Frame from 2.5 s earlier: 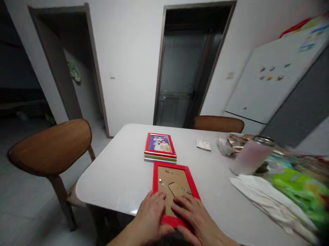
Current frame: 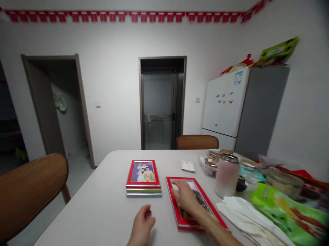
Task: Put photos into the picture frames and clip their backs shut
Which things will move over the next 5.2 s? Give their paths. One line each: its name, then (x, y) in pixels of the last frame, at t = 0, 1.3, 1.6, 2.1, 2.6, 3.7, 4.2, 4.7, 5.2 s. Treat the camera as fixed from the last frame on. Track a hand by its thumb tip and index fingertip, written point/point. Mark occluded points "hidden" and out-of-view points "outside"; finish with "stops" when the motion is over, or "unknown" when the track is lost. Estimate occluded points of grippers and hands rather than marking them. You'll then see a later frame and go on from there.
red picture frame: (143, 173) outside outside outside outside outside outside outside outside
purple wedding photo with cream paper backing: (143, 172) (143, 172) (143, 172) (143, 172) (143, 172) (143, 172) (143, 172) (157, 233) (120, 242)
left hand: (155, 220)/(153, 206) outside outside/(130, 235) outside/(127, 234) outside/(126, 234) (128, 245)/(129, 231) (82, 241)/(84, 237) outside/(161, 241) outside/(90, 241)
right hand: (170, 188)/(169, 183) outside/(168, 229) (170, 244)/(165, 233) (140, 237)/(139, 234) (144, 213)/(142, 212) outside/(143, 235) (176, 244)/(173, 221) (167, 226)/(171, 204) (175, 235)/(176, 219)

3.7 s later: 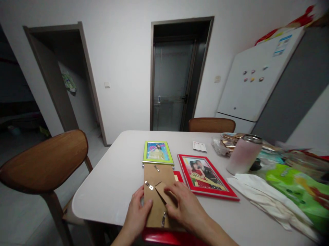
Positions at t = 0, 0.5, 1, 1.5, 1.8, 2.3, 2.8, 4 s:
red picture frame: (170, 215) (170, 205) (176, 204) (172, 205) stops
brown backing board with stand and clips: (160, 197) (122, 196) (116, 196) (116, 196) (116, 196) (116, 196) (116, 196) (123, 198)
purple wedding photo with cream paper backing: (158, 147) (158, 147) (171, 194) (139, 197) (140, 201) (141, 183) (179, 202) (170, 199)
left hand: (151, 198)/(150, 190) (113, 193)/(113, 191) (184, 229)/(180, 197) (121, 210)/(120, 193) (121, 217)/(122, 201) (140, 208)/(145, 187) (158, 214)/(154, 191) (111, 225)/(116, 200)
right hand: (169, 205)/(163, 193) (190, 201)/(187, 186) (186, 187)/(187, 173) (188, 196)/(188, 185) (186, 197)/(184, 188) (149, 180)/(145, 174) unknown

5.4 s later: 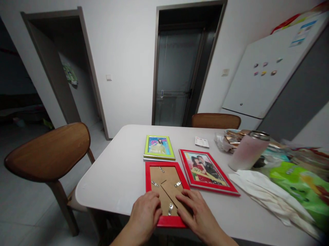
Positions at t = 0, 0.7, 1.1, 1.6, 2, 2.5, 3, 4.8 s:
red picture frame: (167, 192) (167, 192) (166, 191) (166, 192) (168, 196) (168, 191) (212, 169) (205, 166)
brown backing board with stand and clips: (167, 191) (165, 190) (164, 188) (163, 190) (163, 194) (168, 192) (218, 168) hidden
lime green picture frame: (159, 147) (159, 147) (159, 147) (159, 147) (159, 147) (159, 147) (159, 147) (161, 176)
photo of woman in yellow dress with white paper backing: (159, 146) (159, 146) (159, 146) (159, 146) (159, 146) (159, 146) (159, 146) (157, 177)
left hand: (161, 212)/(164, 208) (168, 234)/(162, 213) (165, 232)/(161, 209) (162, 236)/(161, 209) (160, 237)/(159, 212) (163, 224)/(162, 208) (199, 183)/(176, 159) (172, 208)/(169, 188)
right hand: (180, 207)/(175, 196) (179, 195)/(177, 190) (171, 226)/(163, 213) (157, 189)/(149, 187) (162, 168)/(163, 170) (186, 171)/(182, 169) (210, 172)/(200, 173) (171, 189)/(165, 175)

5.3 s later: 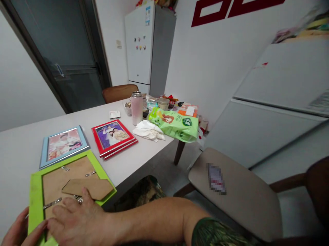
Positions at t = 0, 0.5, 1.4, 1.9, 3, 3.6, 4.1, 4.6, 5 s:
lime green picture frame: (69, 191) (75, 190) (79, 193) (72, 196) (73, 195) (80, 193) (81, 188) (81, 189) (60, 195)
brown backing board with stand and clips: (71, 188) (68, 190) (69, 194) (62, 199) (62, 199) (19, 225) outside outside outside
photo of woman in yellow dress with white paper backing: hidden hidden hidden hidden hidden (40, 204) (40, 204) (43, 202) outside
right hand: (57, 233)/(55, 221) (67, 207)/(63, 200) (43, 209)/(50, 211) (74, 207)/(68, 215) (66, 205)/(67, 191) (76, 182)/(76, 175) (94, 174)/(95, 163) (84, 175)/(92, 155) (53, 183)/(77, 155)

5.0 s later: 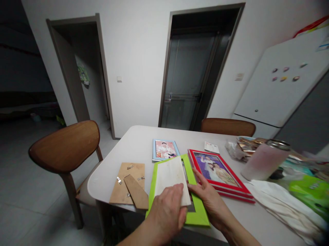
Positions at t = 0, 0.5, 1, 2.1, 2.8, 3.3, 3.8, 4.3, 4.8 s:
lime green picture frame: (176, 190) (176, 197) (174, 196) (174, 196) (174, 196) (174, 196) (174, 196) (174, 196) (170, 194)
brown backing board with stand and clips: (129, 184) (129, 184) (129, 184) (129, 184) (129, 184) (129, 184) (130, 184) (169, 191) (170, 191)
photo of woman in yellow dress with white paper backing: (171, 183) (143, 186) (145, 188) (194, 197) (173, 191) (173, 193) (175, 193) hidden hidden
left hand: (187, 211)/(187, 186) (130, 197)/(126, 181) (135, 195)/(135, 188) (181, 222)/(187, 217) (166, 225)/(166, 204) (152, 230)/(158, 201) (118, 204)/(121, 190) (163, 218)/(164, 201) (170, 231)/(165, 212)
right hand: (187, 182)/(193, 168) (193, 195)/(191, 184) (167, 194)/(162, 187) unknown

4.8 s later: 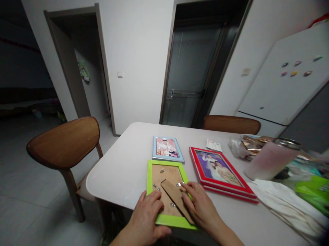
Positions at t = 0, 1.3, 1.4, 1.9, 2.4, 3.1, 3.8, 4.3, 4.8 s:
brown backing board with stand and clips: (169, 191) (173, 188) (172, 188) (170, 185) (167, 186) (163, 192) (163, 190) (159, 187) (163, 191)
left hand: (168, 231)/(164, 211) (173, 231)/(180, 207) (172, 231)/(180, 208) (166, 228)/(172, 215) (164, 227)/(164, 217) (163, 228)/(164, 217) (160, 226)/(163, 217) (163, 226)/(163, 215) (166, 229)/(162, 215)
right hand: (182, 194)/(178, 187) (182, 204)/(180, 189) (182, 203)/(180, 190) (178, 210)/(174, 212) (175, 210)/(172, 213) (179, 210)/(173, 214) (173, 204)/(166, 208) (155, 184)/(155, 190) (162, 169)/(162, 171)

